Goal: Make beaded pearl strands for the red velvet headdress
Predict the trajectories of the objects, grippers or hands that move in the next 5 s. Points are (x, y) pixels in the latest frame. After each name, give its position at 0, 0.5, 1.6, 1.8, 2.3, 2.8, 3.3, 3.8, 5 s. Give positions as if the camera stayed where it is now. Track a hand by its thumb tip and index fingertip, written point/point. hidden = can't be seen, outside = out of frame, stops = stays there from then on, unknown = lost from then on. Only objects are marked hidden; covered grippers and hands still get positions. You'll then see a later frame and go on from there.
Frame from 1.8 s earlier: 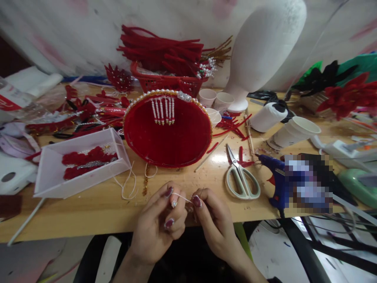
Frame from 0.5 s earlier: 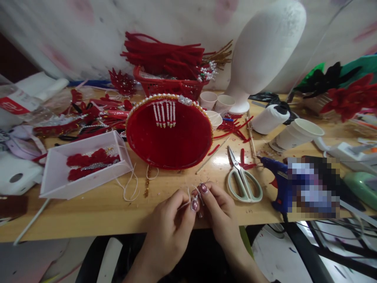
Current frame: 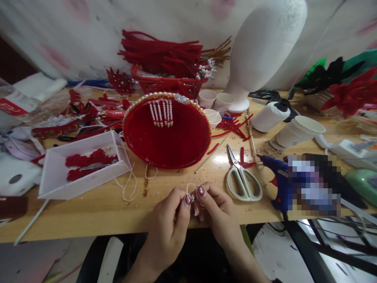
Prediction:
pearl strand on white thread: (194, 200) (190, 204) (197, 211) (204, 214) (205, 218) (205, 192) (199, 204) (196, 232) (203, 214)
left hand: (188, 198)/(192, 213) (187, 199)/(186, 218) (193, 200)/(185, 221) (184, 192)/(172, 214) (183, 193)/(167, 210) (192, 187)/(193, 184) (190, 207)/(196, 206) (206, 242)/(201, 219) (185, 203)/(183, 221)
right hand: (197, 187)/(196, 205) (195, 198)/(191, 206) (202, 195)/(201, 219) (204, 197)/(206, 220) (201, 200)/(205, 224) (210, 181)/(208, 200) (207, 203)/(194, 206) (202, 240)/(195, 226) (215, 199)/(213, 215)

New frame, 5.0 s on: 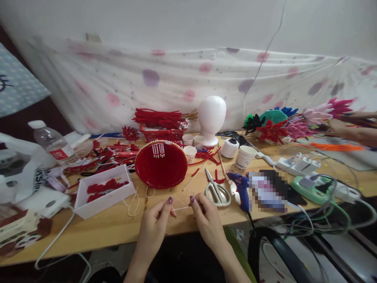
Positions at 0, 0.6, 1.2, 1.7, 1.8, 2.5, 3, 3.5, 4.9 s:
pearl strand on white thread: (185, 208) (185, 205) (184, 209) (182, 206) (182, 206) (183, 206) (184, 202) (186, 200) (183, 196)
left hand: (173, 197)/(173, 217) (185, 199)/(191, 205) (185, 212)/(188, 214) (181, 207)/(184, 218) (180, 207)/(182, 219) (181, 205)/(186, 210) (177, 208)/(184, 206) (180, 208)/(186, 202) (174, 201)/(183, 200)
right hand: (192, 196)/(193, 210) (185, 198)/(188, 210) (183, 198)/(189, 211) (183, 196)/(187, 210) (183, 197)/(187, 209) (184, 199)/(188, 209) (185, 192)/(186, 206) (188, 188)/(189, 202) (185, 207)/(183, 216)

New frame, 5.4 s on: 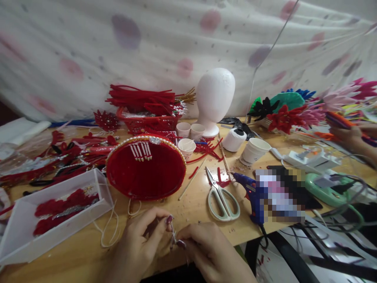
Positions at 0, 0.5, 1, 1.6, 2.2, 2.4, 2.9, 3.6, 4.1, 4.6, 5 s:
pearl strand on white thread: (173, 236) (177, 226) (186, 221) (182, 226) (182, 230) (181, 229) (182, 225) (184, 218) stops
left hand: (168, 215)/(171, 225) (173, 204)/(181, 202) (176, 222)/(185, 218) (177, 224)/(178, 218) (176, 227)/(177, 229) (175, 226)/(175, 230) (172, 222)/(172, 230) (173, 220)/(180, 223) (174, 220)/(182, 218) (175, 221)/(181, 221) (176, 220)/(185, 219)
right hand: (183, 243)/(172, 252) (177, 233)/(177, 241) (188, 218)/(186, 226) (189, 221)/(187, 227) (186, 223)/(186, 231) (185, 223)/(184, 232) (186, 218)/(185, 226) (187, 214)/(186, 224) stops

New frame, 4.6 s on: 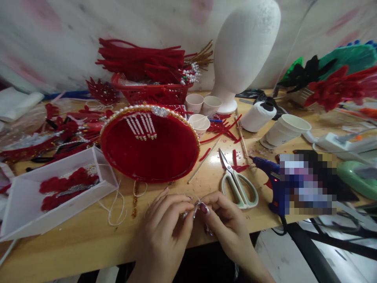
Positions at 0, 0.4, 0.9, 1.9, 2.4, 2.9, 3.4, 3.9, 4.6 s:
pearl strand on white thread: (196, 207) (197, 205) (194, 203) (194, 206) (194, 206) (195, 205) (195, 204) (199, 199) (196, 194)
left hand: (185, 208)/(192, 210) (186, 207)/(196, 207) (185, 207)/(194, 205) (186, 207)/(198, 209) (185, 208)/(197, 211) (186, 207)/(195, 213) (186, 207)/(195, 211) (186, 201)/(195, 193) (191, 201)/(198, 198)
right hand: (202, 203)/(199, 211) (201, 204)/(199, 211) (199, 204)/(197, 210) (199, 205)/(198, 211) (200, 206)/(196, 210) (199, 204)/(197, 211) (199, 203)/(197, 210) (205, 198)/(200, 206) (204, 195)/(201, 205)

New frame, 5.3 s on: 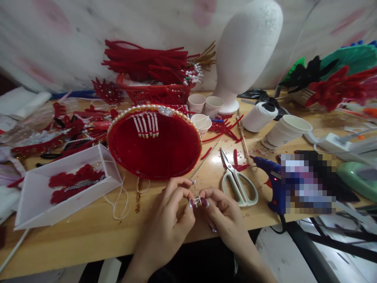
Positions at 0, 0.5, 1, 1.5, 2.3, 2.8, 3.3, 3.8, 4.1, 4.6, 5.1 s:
pearl strand on white thread: (196, 197) (194, 190) (191, 190) (194, 190) (191, 192) (191, 191) (191, 190) (189, 190) (186, 191) (177, 194) (180, 194)
left hand: (186, 203)/(194, 206) (185, 202)/(194, 204) (176, 201)/(183, 199) (185, 197)/(192, 205) (176, 203)/(180, 214) (186, 210)/(181, 189) (144, 205)/(142, 188) (181, 192)/(184, 207) (174, 185)/(181, 195) (168, 186)/(163, 194) (119, 200)/(115, 199)
right hand: (200, 195)/(197, 205) (201, 193)/(200, 203) (199, 196)/(199, 205) (202, 192)/(197, 201) (202, 197)/(198, 202) (201, 197)/(198, 200) (201, 193)/(198, 199) (201, 195)/(195, 203) (201, 195)/(194, 202) (199, 199)/(195, 208) (210, 191)/(205, 197)

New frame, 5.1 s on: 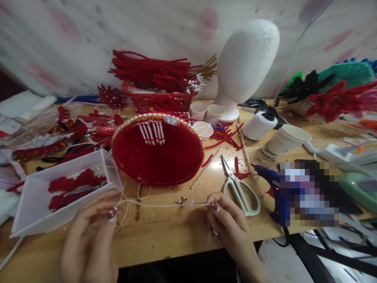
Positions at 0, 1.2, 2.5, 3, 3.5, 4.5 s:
pearl strand on white thread: (181, 202) (194, 200) (205, 210) (206, 210) (207, 208) (202, 209)
left hand: (120, 207)/(116, 206) (158, 218)/(162, 197) (186, 205)/(191, 212) (195, 210)/(200, 217) (197, 206)/(203, 213) (190, 208)/(194, 212)
right hand: (212, 200)/(207, 206) (219, 203)/(212, 207) (217, 208)/(210, 200) (210, 205)/(208, 209) (212, 203)/(206, 212) (211, 205)/(206, 218)

